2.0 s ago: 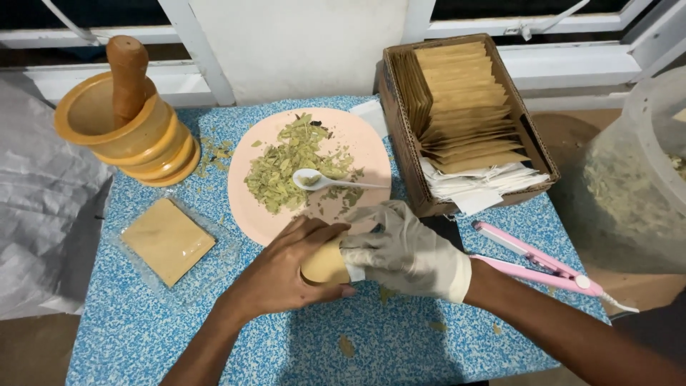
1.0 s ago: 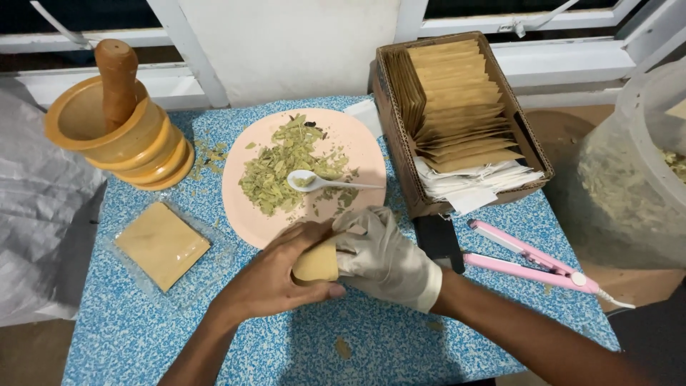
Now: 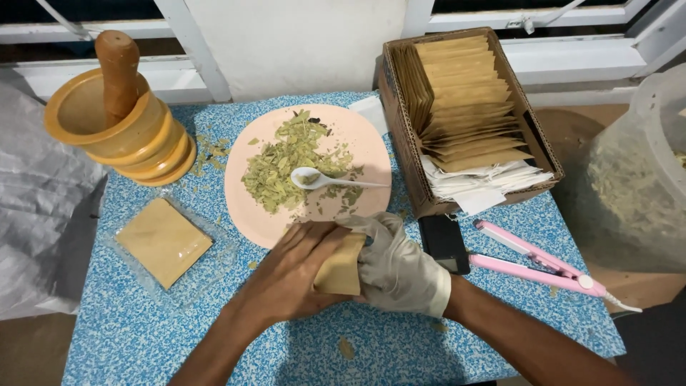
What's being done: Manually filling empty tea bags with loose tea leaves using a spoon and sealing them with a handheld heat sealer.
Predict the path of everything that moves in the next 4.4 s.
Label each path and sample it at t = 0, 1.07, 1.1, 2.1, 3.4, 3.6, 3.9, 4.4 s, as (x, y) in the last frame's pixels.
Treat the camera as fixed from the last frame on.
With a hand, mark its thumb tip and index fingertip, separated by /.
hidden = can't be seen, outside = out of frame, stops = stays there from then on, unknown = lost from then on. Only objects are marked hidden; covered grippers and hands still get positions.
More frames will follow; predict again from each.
brown kraft paper pouch: (338, 267) (331, 254) (333, 255) (330, 238) (348, 236) (345, 246) stops
left hand: (359, 301)/(355, 227) (355, 279)/(346, 216) (356, 280)/(347, 218) (342, 271)/(328, 202) (340, 234)/(330, 233) (338, 225)/(334, 228) (322, 211)/(322, 227) (321, 213)/(316, 225)
right hand: (394, 225)/(403, 222) (387, 241)/(372, 224) (384, 242)/(368, 225) (329, 271)/(343, 213) (338, 227)/(348, 213) (330, 238)/(340, 226) (332, 246)/(337, 229) (331, 241)/(338, 235)

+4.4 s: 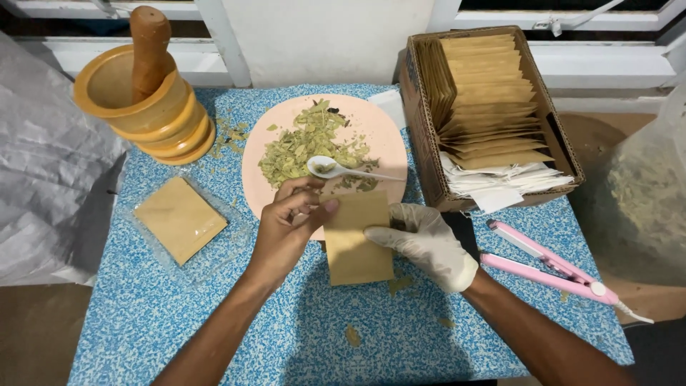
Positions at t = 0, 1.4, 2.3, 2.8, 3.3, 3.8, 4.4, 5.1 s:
brown kraft paper pouch: (358, 238) (351, 231) (349, 238) (349, 243) stops
pink handheld heat sealer: (550, 267) (533, 258) (424, 237) (372, 202) (374, 204) stops
left hand: (341, 205)/(334, 216) (332, 204)/(331, 208) (333, 208)/(333, 212) (342, 209)/(340, 211) (346, 217)/(343, 219) stops
right hand: (348, 233)/(355, 228) (503, 274)/(519, 222) (408, 258)/(415, 205) (365, 215)/(340, 175) (364, 217)/(347, 188) (357, 221)/(350, 203) (354, 220)/(359, 209) (348, 221)/(357, 213)

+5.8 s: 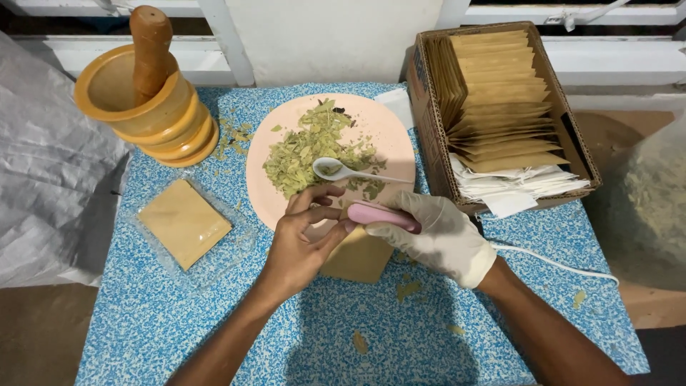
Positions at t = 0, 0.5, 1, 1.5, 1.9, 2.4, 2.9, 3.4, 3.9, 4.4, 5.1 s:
brown kraft paper pouch: (358, 251) (355, 269) (353, 272) (351, 272) (350, 269) (363, 242) (362, 233) stops
pink handheld heat sealer: (385, 217) (379, 230) (374, 232) (375, 232) (376, 230) (387, 214) stops
left hand: (353, 224)/(351, 223) (365, 238)/(359, 222) (360, 238)/(358, 224) (361, 237)/(358, 223) (361, 233)/(358, 219) (367, 238)/(362, 223) (370, 250)/(359, 236) (368, 249)/(361, 238) (370, 247)/(363, 238) (369, 245)/(360, 237) (368, 240)/(362, 230)
right hand: (358, 225)/(366, 216) (361, 245)/(370, 224) (354, 248)/(363, 223) (347, 240)/(350, 226) (358, 236)/(356, 224) (373, 218)/(373, 216) (372, 210)/(374, 215) (369, 213)/(373, 217) stops

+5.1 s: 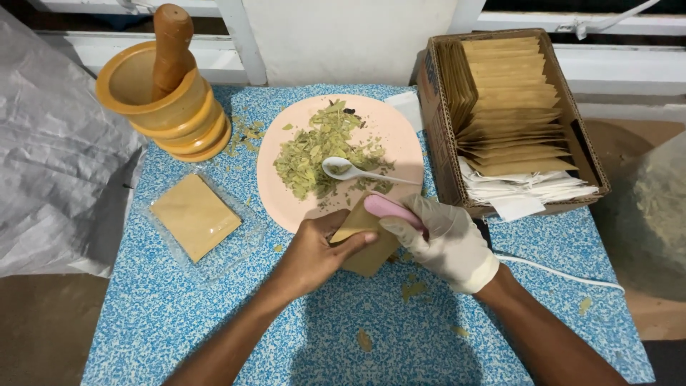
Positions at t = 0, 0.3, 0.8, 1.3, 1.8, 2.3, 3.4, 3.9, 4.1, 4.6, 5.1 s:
left hand: (375, 238)/(370, 229) (371, 236)/(367, 225) (375, 243)/(372, 233) (374, 240)/(370, 228) (375, 240)/(370, 229) (377, 239)/(370, 232) (361, 220)/(353, 225) (361, 221)/(351, 226) (358, 219)/(353, 222) (350, 214)/(354, 215) (348, 213)/(356, 214)
right hand: (375, 213)/(380, 218) (375, 214)/(380, 219) (374, 214)/(380, 218) (373, 214)/(380, 219) (371, 214)/(379, 219) (371, 215)/(379, 220) (371, 214)/(382, 220) (381, 220)/(392, 224) (381, 223)/(392, 225) (383, 224)/(393, 222) (380, 221)/(389, 229)

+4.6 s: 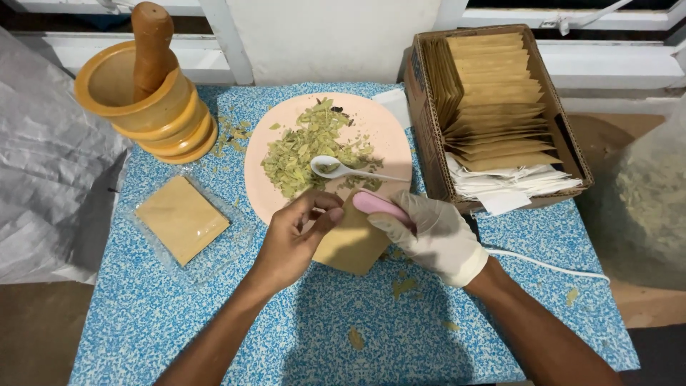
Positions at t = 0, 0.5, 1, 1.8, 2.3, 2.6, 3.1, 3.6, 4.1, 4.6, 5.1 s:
brown kraft paper pouch: (353, 236) (351, 245) (351, 243) (351, 244) (351, 240) (356, 232) (358, 228) stops
right hand: (372, 223)/(381, 221) (368, 220)/(378, 227) (366, 220)/(373, 223) (368, 218)/(371, 215) (364, 215)/(365, 208) (367, 214)/(366, 206) (368, 213)/(364, 201) (371, 211)/(364, 198) (369, 210)/(366, 197) (373, 208)/(370, 199) (372, 203)/(369, 195)

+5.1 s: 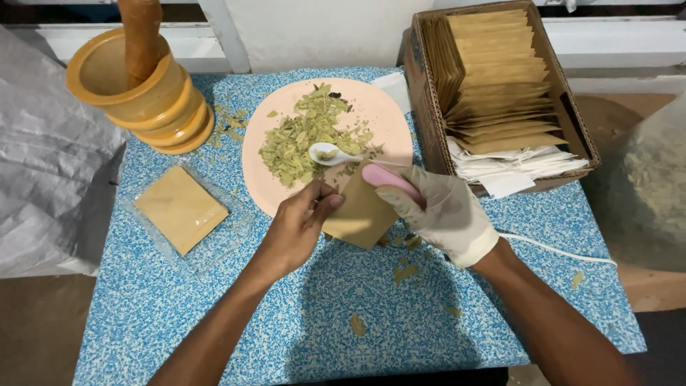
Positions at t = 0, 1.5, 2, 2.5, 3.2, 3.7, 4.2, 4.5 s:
brown kraft paper pouch: (362, 210) (357, 222) stops
pink handheld heat sealer: (393, 183) (382, 196) stops
left hand: (335, 195)/(339, 203) (345, 203)/(348, 206) (346, 202)/(349, 207) (347, 202)/(347, 206) (344, 197)/(345, 208) (339, 199)/(340, 205) (341, 205)/(339, 205) (349, 206)/(351, 209)
right hand: (371, 186)/(368, 180) (360, 195)/(364, 193) (359, 194)/(366, 194) (358, 195)/(367, 197) (358, 197)/(369, 202) (358, 199)/(371, 205) (356, 197)/(371, 207) (357, 201)/(373, 211)

